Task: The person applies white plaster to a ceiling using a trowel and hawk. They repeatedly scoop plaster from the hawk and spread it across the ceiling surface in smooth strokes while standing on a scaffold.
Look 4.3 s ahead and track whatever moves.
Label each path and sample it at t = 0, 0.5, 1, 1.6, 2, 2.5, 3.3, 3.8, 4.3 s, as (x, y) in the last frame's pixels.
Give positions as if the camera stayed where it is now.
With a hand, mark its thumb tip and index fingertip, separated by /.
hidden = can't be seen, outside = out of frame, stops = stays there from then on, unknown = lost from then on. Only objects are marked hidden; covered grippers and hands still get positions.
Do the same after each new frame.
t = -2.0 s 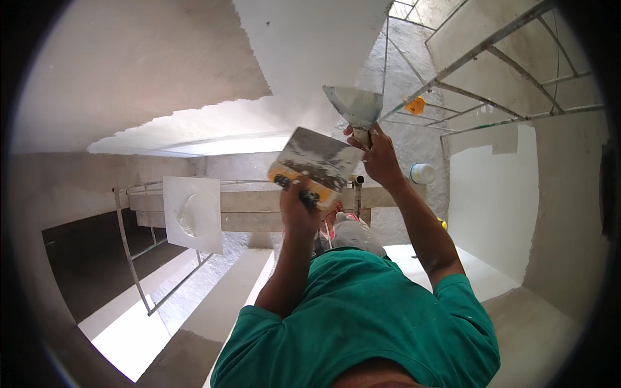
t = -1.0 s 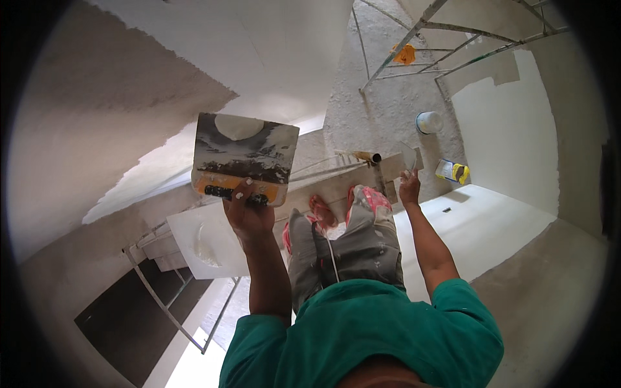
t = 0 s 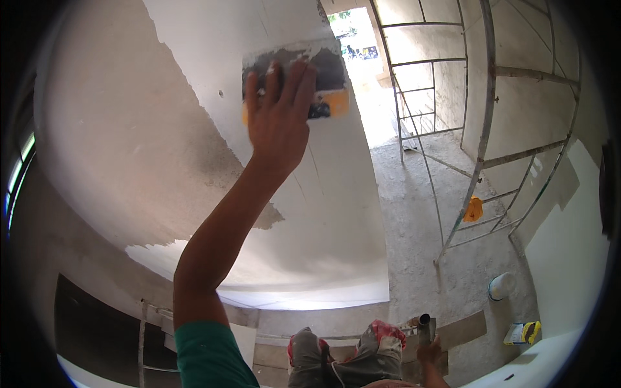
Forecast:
wide steel plastering blade with orange and black grip: (296, 82) (305, 128) (312, 165) (334, 185) (345, 195) (279, 161) (324, 212) (223, 136) (227, 111)
left hand: (287, 90)/(306, 60) (257, 4)/outside (298, 174)/(323, 146) (265, 41)/(289, 11) (343, 204)/(358, 187) (269, 175)/(285, 150) (320, 219)/(334, 203) (222, 157)/(226, 128) (208, 132)/(211, 102)

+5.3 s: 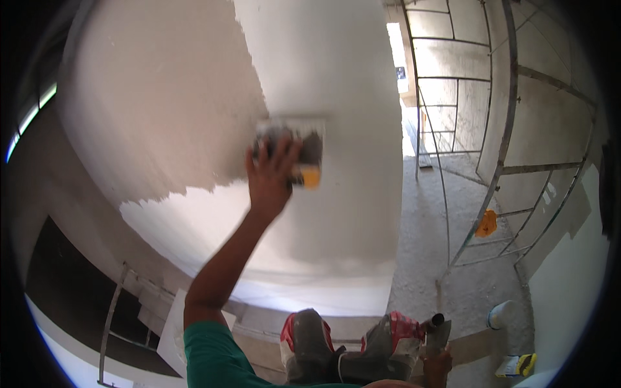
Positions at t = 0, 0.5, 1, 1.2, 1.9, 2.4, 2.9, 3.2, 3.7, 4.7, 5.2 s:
wide steel plastering blade with orange and black grip: (292, 152) (298, 183) (302, 208) (297, 84) (341, 129) (341, 100) (359, 148) (367, 171) (276, 45) (302, 173) (311, 215)
left hand: (285, 167)/(299, 137) (272, 7)/outside (292, 214)/(309, 196) (281, 105)/(300, 71) (330, 142)/(349, 116) (326, 115)/(350, 84) (336, 24)/outside (360, 181)/(378, 166) (267, 68)/(281, 32) (240, 24)/outside (302, 221)/(317, 200)

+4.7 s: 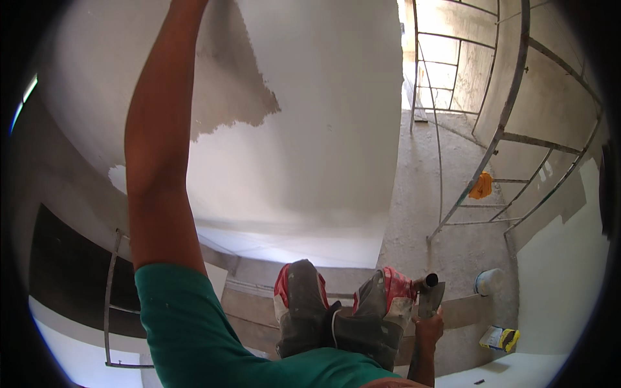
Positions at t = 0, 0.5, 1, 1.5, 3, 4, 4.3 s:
wide steel plastering blade with orange and black grip: (292, 116) (302, 161) (311, 140) (320, 118) (328, 151) hidden hidden
left hand: outside (293, 167)/(309, 145) outside (313, 132)/(333, 106) (319, 159)/(338, 144) outside (263, 34)/(277, 4)

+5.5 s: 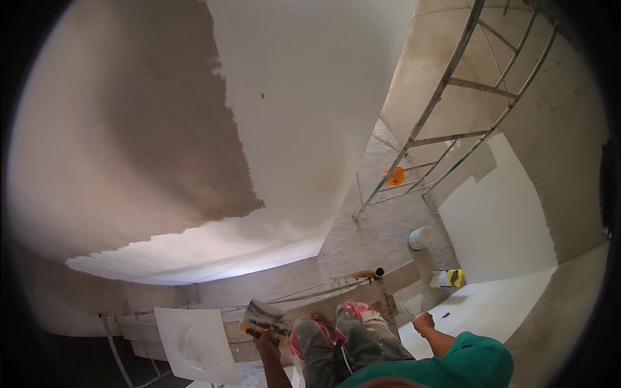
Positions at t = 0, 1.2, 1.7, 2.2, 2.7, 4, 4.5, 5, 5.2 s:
wide steel plastering blade with orange and black grip: (267, 322) (257, 334) (224, 380) (191, 360) (256, 360) (206, 364) (207, 353) (222, 348) (211, 347)
metal putty knife: (414, 307) (357, 250) (259, 319) (173, 334) (316, 308) (230, 293) (230, 286) (234, 266) (229, 270)
left hand: (271, 329)/(262, 323) (267, 342)/(258, 337) (252, 385)/(240, 381) (199, 369)/(184, 360) (266, 363)/(263, 362) (213, 367)/(211, 366) (211, 355)/(206, 351) (224, 350)/(218, 343) (219, 352)/(214, 346)
right hand: (411, 319)/(419, 319) (382, 268)/(375, 249) (297, 317)/(260, 297) (196, 335)/(169, 315) (331, 320)/(332, 311) (237, 301)/(236, 299) (235, 293)/(236, 290) (240, 275)/(241, 272) (237, 280)/(240, 277)

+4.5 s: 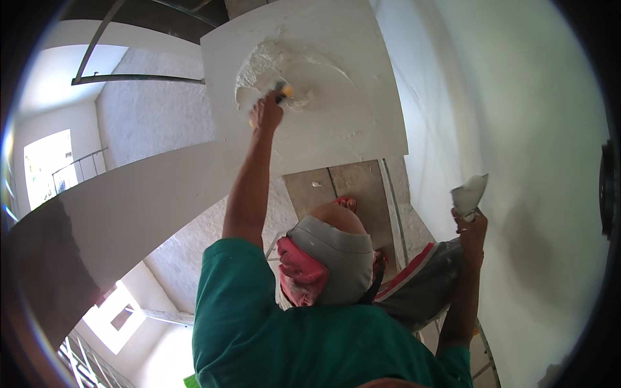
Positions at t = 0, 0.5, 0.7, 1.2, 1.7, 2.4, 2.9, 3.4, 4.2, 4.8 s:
wide steel plastering blade with orange and black grip: (273, 95) (298, 135) (293, 111) (309, 137) (295, 122) (304, 103) (302, 109) (279, 94) (294, 103) (276, 85)
metal putty knife: (469, 199) (502, 221) (498, 211) (484, 213) (481, 222) (472, 222) (471, 221) (469, 232) (466, 226) (468, 227)
left hand: (270, 105)/(276, 91) (296, 142)/(308, 125) (288, 131)/(299, 116) (296, 144)/(308, 132) (282, 123)/(290, 112) (288, 105)/(296, 94) (295, 130)/(306, 113) (267, 108)/(274, 96) (291, 114)/(295, 93) (279, 98)/(286, 86)
right hand: (454, 211)/(458, 209) (485, 229)/(487, 228) (480, 226)/(482, 228) (469, 226)/(472, 229) (466, 233)/(469, 234) (461, 238)/(465, 236) (458, 241)/(463, 236) (457, 246)/(463, 244) stops

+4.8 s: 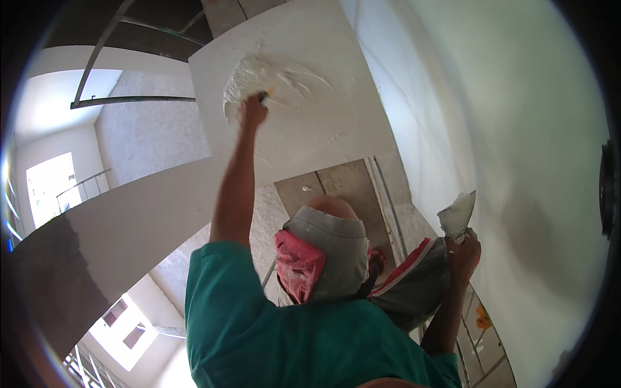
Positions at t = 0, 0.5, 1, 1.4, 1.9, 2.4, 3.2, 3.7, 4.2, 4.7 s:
wide steel plastering blade with orange and black grip: (263, 96) (274, 110) (295, 133) (309, 101) (266, 109) (274, 91) (258, 109) (314, 131) (280, 77) (298, 130)
metal putty knife: (457, 216) (452, 217) (453, 216) (451, 217) (454, 215) (449, 216) (333, 124) (355, 121) (400, 140) (415, 151)
left hand: (266, 108)/(272, 97) (278, 119)/(279, 99) (280, 133)/(286, 122) (295, 107)/(300, 98) (265, 125)/(270, 109) (274, 105)/(277, 93) (264, 136)/(252, 113) (307, 141)/(318, 118) (274, 88)/(280, 75) (285, 138)/(295, 129)
right hand: (449, 238)/(456, 231) (445, 239)/(450, 235) (446, 237)/(452, 231) (445, 242)/(453, 232) (445, 237)/(454, 226) (443, 238)/(453, 225) (346, 151)/(357, 145) (369, 146)/(378, 137) (400, 166)/(413, 157) (414, 174)/(422, 170)

